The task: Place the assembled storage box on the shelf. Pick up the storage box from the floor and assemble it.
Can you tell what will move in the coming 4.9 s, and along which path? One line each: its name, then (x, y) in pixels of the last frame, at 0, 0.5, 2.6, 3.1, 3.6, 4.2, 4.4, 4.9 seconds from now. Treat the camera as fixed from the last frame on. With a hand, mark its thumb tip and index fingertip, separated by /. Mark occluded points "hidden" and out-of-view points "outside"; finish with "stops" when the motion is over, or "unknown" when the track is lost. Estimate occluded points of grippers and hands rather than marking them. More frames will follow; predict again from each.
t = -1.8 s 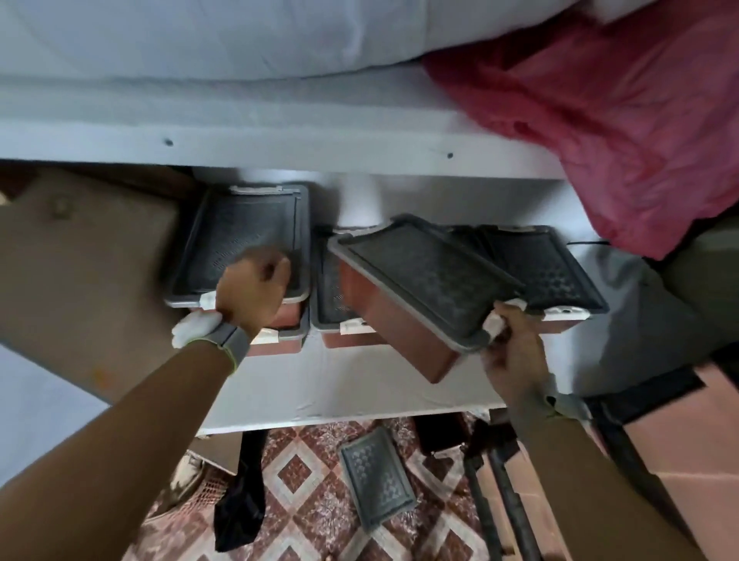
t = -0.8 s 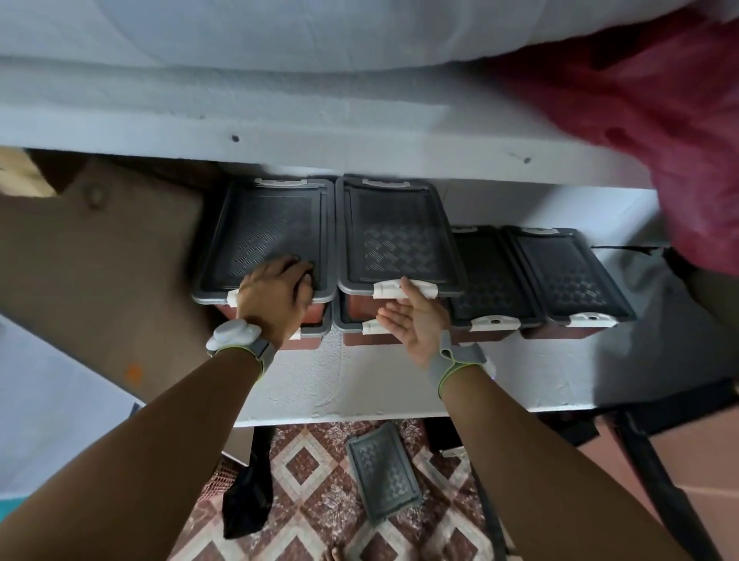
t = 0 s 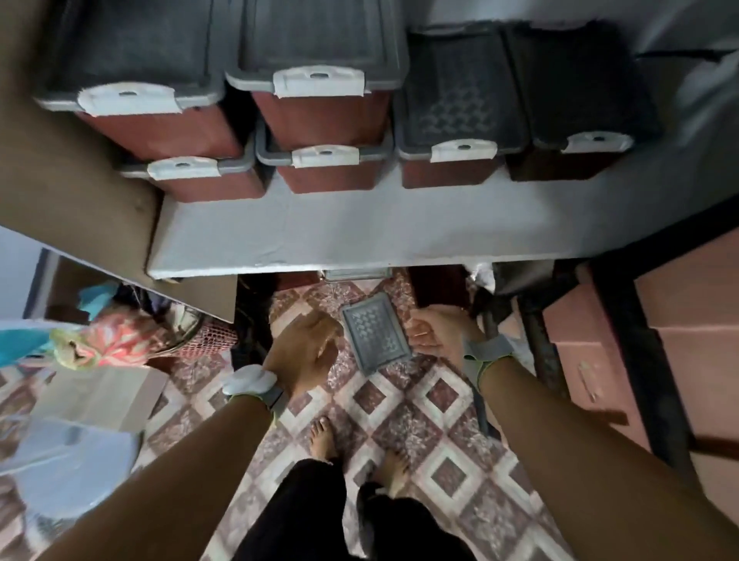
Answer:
gray plastic box lid: (375, 332) (375, 332) (339, 276) (377, 316) (379, 306) (375, 310) stops
red-brown storage box base: (439, 286) (439, 286) hidden hidden (377, 319) stops
left hand: (332, 339)/(338, 334) (352, 350)/(352, 345) (315, 280)/(312, 289) (366, 295)/(358, 299) (344, 301)/(343, 300) (340, 305)/(337, 297) (343, 306)/(333, 299) (343, 312)/(339, 307)
right hand: (407, 310)/(410, 323) (412, 341)/(410, 343) unknown

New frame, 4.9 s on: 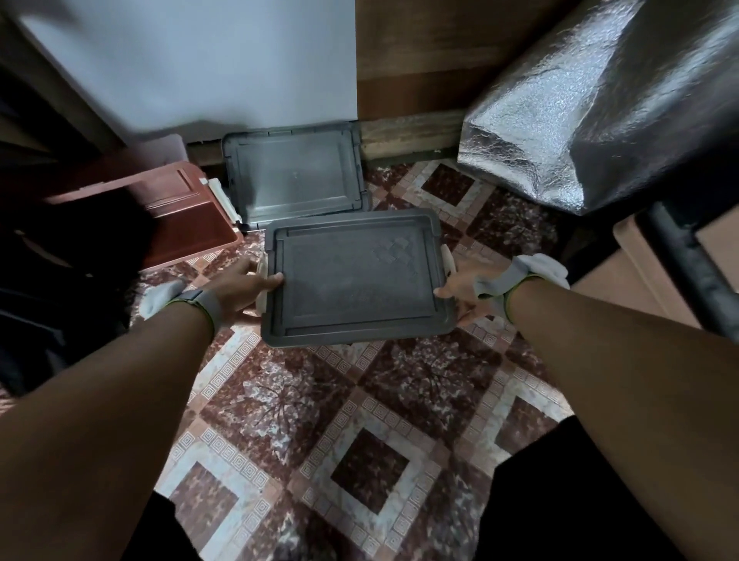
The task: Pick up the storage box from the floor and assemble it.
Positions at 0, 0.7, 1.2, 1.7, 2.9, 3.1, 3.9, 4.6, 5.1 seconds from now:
gray plastic box lid: (357, 276) (455, 316) hidden hidden hidden hidden hidden hidden hidden
red-brown storage box base: (357, 291) (443, 357) hidden hidden hidden hidden hidden hidden hidden
left hand: (284, 280)/(275, 274) (208, 309)/(157, 281) unknown
right hand: (434, 295)/(442, 281) outside/(705, 349) unknown

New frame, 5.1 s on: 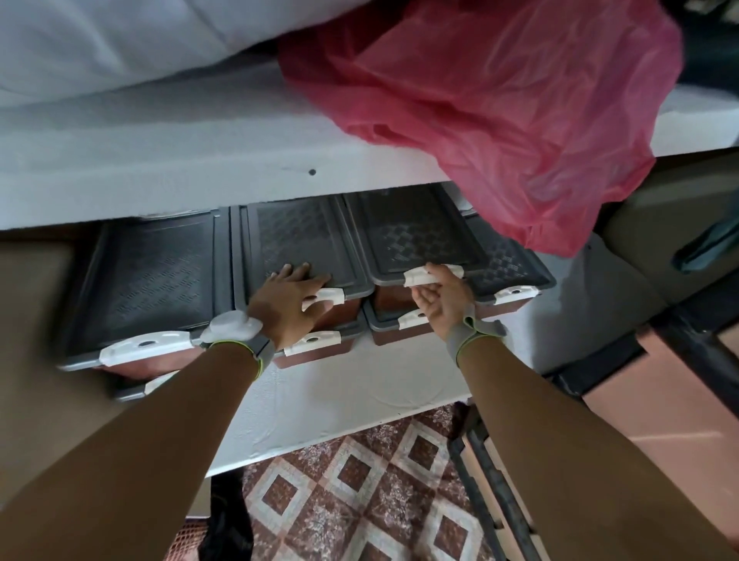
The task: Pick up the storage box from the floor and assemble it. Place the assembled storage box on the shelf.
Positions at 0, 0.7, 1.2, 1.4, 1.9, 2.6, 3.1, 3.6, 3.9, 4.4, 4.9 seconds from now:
gray plastic box lid: (333, 407) (333, 407) (333, 407) (333, 407) (333, 407) (333, 407) (342, 406) (378, 406) (384, 406) (377, 423) (364, 417)
red-brown storage box base: (273, 432) (273, 432) (273, 432) (273, 432) (273, 432) (276, 425) (286, 436) (330, 442) (359, 450) (367, 469) (367, 469)
left hand: (330, 299)/(330, 271) (319, 314)/(331, 295) (366, 478)/(373, 480) (371, 504)/(379, 502) (323, 479)/(325, 471) (305, 426)/(295, 409) (312, 428)/(307, 423) (356, 433)/(353, 421) (390, 454)/(392, 437) (355, 444)/(357, 443) (330, 398)/(329, 401)
right hand: (423, 266)/(424, 271) (442, 318)/(443, 337) (426, 430)/(431, 440) (427, 463)/(430, 469) (385, 466)/(386, 468) (363, 427)/(364, 430) (358, 428)/(356, 417) (386, 424)/(383, 417) (404, 413)/(403, 408) (398, 426)/(398, 425) (392, 432)/(394, 426)

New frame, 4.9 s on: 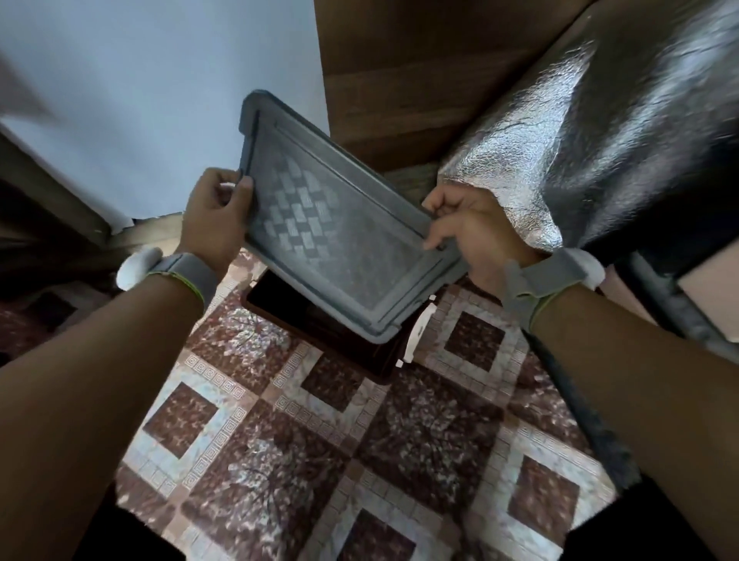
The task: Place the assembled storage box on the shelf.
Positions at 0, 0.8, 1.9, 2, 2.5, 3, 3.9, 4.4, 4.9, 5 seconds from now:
gray plastic box lid: (341, 220) (318, 272) (350, 299) (348, 299) (351, 306) (353, 301) (352, 304) (374, 294) hidden hidden
red-brown storage box base: (335, 324) (355, 313) (350, 312) (348, 312) (350, 318) (353, 315) (351, 317) (373, 315) hidden hidden
left hand: (249, 179)/(247, 187) (235, 250)/(232, 263) (281, 289)/(254, 277) (279, 289)/(253, 281) (280, 302)/(269, 313) (268, 287)/(267, 300) (282, 297)/(277, 308) unknown
right hand: (422, 248)/(427, 224) (433, 313)/(427, 300) (430, 309)/(438, 288) (424, 313)/(437, 293) (428, 314)/(439, 311) (436, 292)/(439, 297) (432, 306)/(436, 309) unknown

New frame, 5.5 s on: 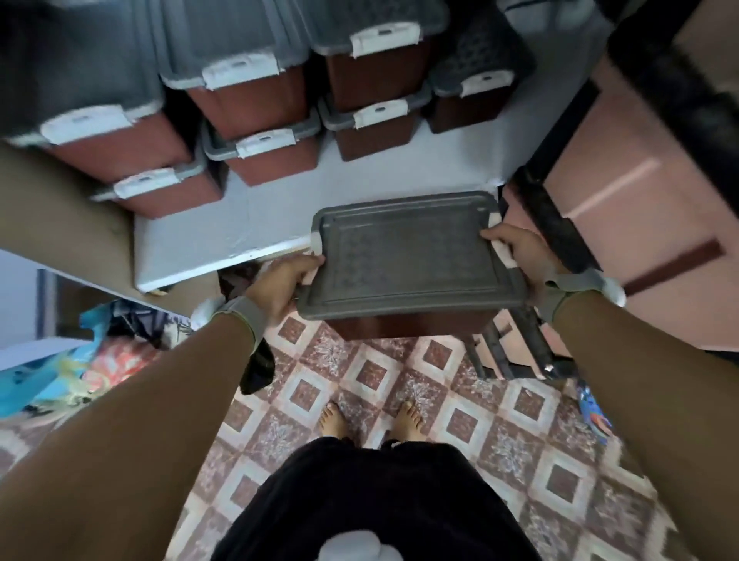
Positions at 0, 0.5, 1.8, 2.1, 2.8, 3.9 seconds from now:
gray plastic box lid: (410, 254) (468, 61) outside outside outside outside
red-brown storage box base: (410, 298) (452, 138) (481, 9) (481, 23) (495, 9) (495, 9)
left hand: (325, 255)/(324, 262) outside/(342, 34) unknown
right hand: (479, 233)/(468, 234) (600, 48)/(582, 33) outside outside/(501, 11) (522, 32)/(502, 52) (452, 85)/(448, 85)

